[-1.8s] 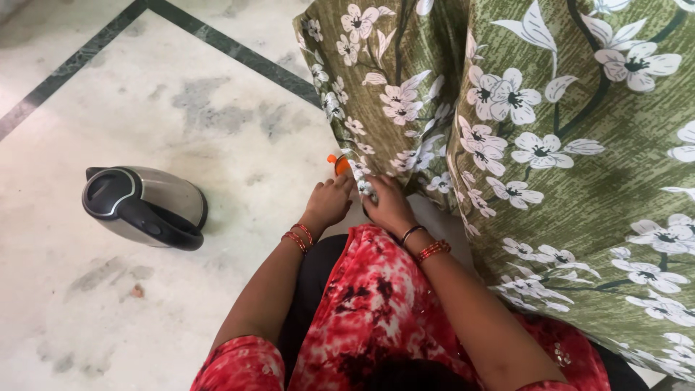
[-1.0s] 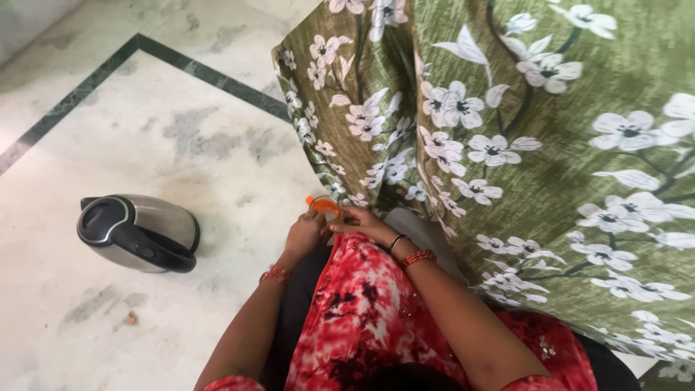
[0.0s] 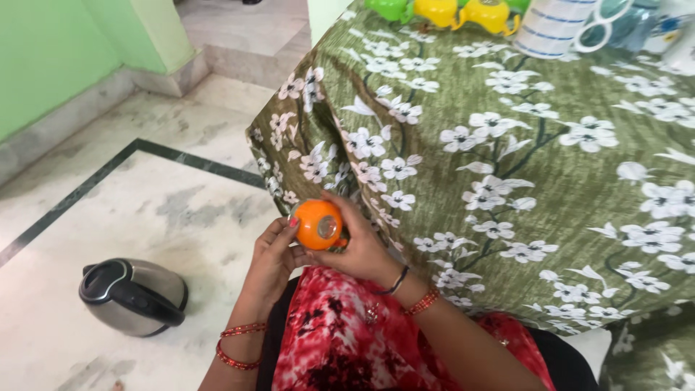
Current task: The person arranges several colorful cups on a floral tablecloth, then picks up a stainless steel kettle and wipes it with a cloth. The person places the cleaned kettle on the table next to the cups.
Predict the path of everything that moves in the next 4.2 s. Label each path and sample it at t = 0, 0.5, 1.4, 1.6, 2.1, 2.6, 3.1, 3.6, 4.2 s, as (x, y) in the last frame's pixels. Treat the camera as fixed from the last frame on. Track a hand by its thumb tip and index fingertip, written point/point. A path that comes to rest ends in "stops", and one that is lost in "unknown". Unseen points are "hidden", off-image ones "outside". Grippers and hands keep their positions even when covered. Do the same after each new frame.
orange cup: (319, 225) (449, 145) (482, 49) (469, 46) (459, 51) (440, 42) (435, 40) (432, 31) (428, 17)
left hand: (292, 224)/(300, 222) (408, 140)/(402, 102) (448, 42)/(440, 51) (430, 46)/(429, 57) (438, 10)/(427, 27) (430, 28)/(401, 13) (435, 69)/(403, 18) (426, 57)/(401, 21) (419, 47)/(399, 12)
right hand: (312, 257)/(324, 193) (427, 182)/(462, 106) (466, 81)/(495, 32) (459, 77)/(487, 29) (458, 84)/(479, 44) (450, 69)/(477, 35) (458, 67)/(469, 49) (447, 69)/(458, 40) (433, 73)/(443, 41)

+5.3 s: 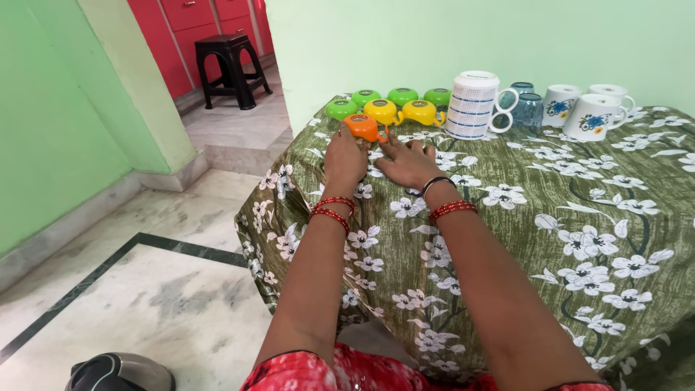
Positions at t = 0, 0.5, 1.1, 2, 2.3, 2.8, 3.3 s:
orange cup: (362, 127) (360, 129) (359, 132) (354, 135) (350, 139) stops
left hand: (364, 149)/(338, 121) (365, 149)/(334, 123) (362, 148)/(338, 131) (364, 144)/(358, 141) (378, 160)/(372, 154) (392, 170)/(385, 165) (390, 227)/(387, 211)
right hand: (378, 165)/(381, 144) (374, 162)/(388, 149) (380, 153)/(397, 159) (384, 141)/(397, 156) (385, 141)/(396, 155) (404, 153)/(414, 158) (392, 215)/(396, 212)

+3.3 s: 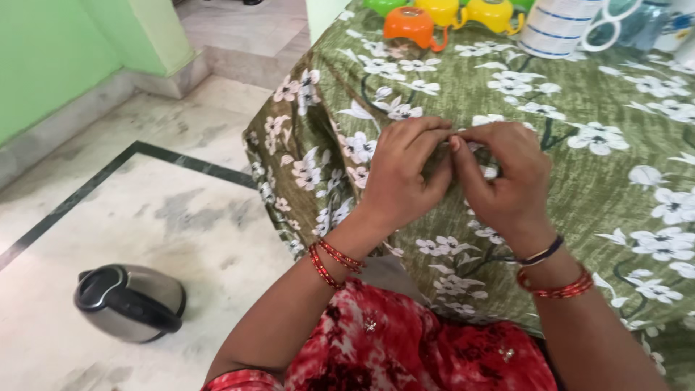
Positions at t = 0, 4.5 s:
white mug with blue flowers: (687, 54) outside
left hand: (449, 156)/(449, 134) outside
right hand: (457, 140)/(462, 136) outside

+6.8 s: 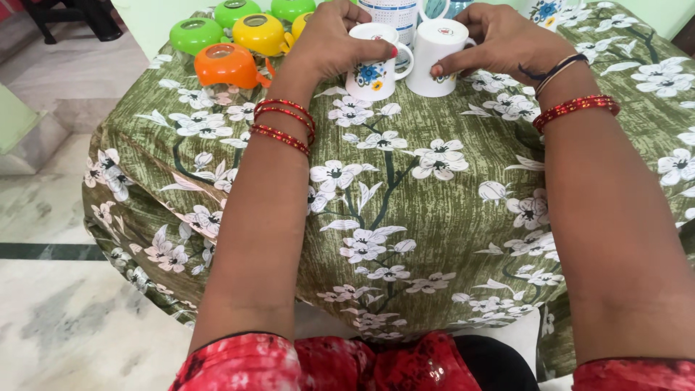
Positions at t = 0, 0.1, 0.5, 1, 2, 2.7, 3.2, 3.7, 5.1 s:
white mug with blue flowers: (546, 12) (546, 12) (546, 12) (546, 12) (546, 15) (542, 37) (506, 107) (410, 108) (412, 95)
left hand: (390, 55)/(365, 22) (390, 55)/(363, 21) (392, 57)/(359, 20) (494, 35)/(475, 3) (539, 63)/(533, 50) (507, 27)/(487, 9) (387, 100)/(379, 81) (391, 68)/(372, 69) (407, 80)/(379, 51)
right hand: (441, 74)/(444, 36) (441, 75)/(444, 38) (437, 74)/(443, 40) outside (536, 35)/outside (525, 47)/(562, 15) (487, 110)/(521, 59) (418, 121)/(464, 49) (419, 119)/(450, 81)

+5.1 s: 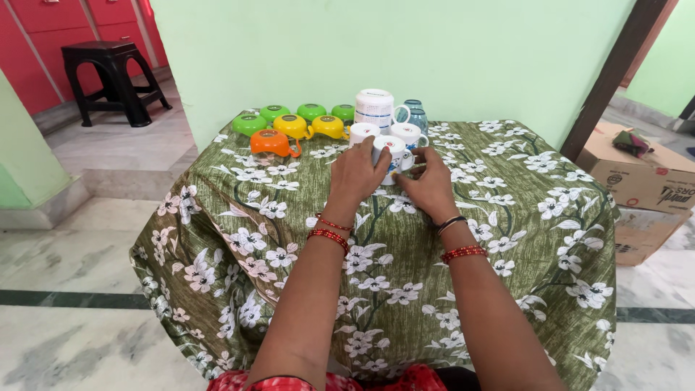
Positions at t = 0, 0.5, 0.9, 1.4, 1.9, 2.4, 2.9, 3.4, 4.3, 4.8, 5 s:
left hand: (387, 151)/(370, 136) (386, 151)/(368, 137) (385, 150)/(366, 137) (385, 151)/(368, 141) (386, 152)/(368, 141) (388, 149)/(367, 127) (337, 204)/(318, 175) (181, 327)/(156, 310) outside outside outside
right hand: (395, 176)/(414, 155) (395, 178)/(412, 155) (394, 176)/(417, 149) (392, 178)/(416, 150) (392, 178)/(416, 150) (394, 174)/(424, 143) (423, 167)/(442, 145) (217, 315)/(224, 283) outside outside outside

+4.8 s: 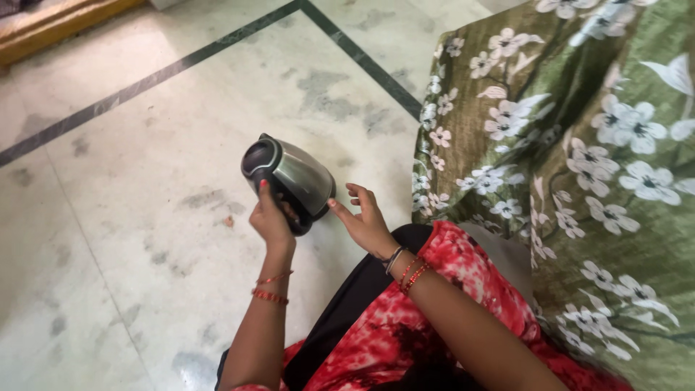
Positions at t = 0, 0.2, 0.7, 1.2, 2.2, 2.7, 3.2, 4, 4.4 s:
stainless steel kettle: (289, 182) (307, 173) (483, 189) (630, 315) (588, 327) (587, 337) (594, 344) (617, 370) (621, 365)
left hand: (264, 182)/(282, 196) (276, 184)/(294, 200) (391, 227)/(412, 244) (548, 281)/(550, 315) (580, 329)/(545, 344) (570, 308)/(531, 333) (566, 311)/(525, 333) (571, 317)/(534, 339) (590, 315)/(548, 333)
right hand: (332, 204)/(347, 184) (336, 210)/(353, 181) (545, 290)/(537, 274) outside (609, 388)/(675, 373) (640, 337)/(672, 320) (664, 346)/(678, 333) outside outside

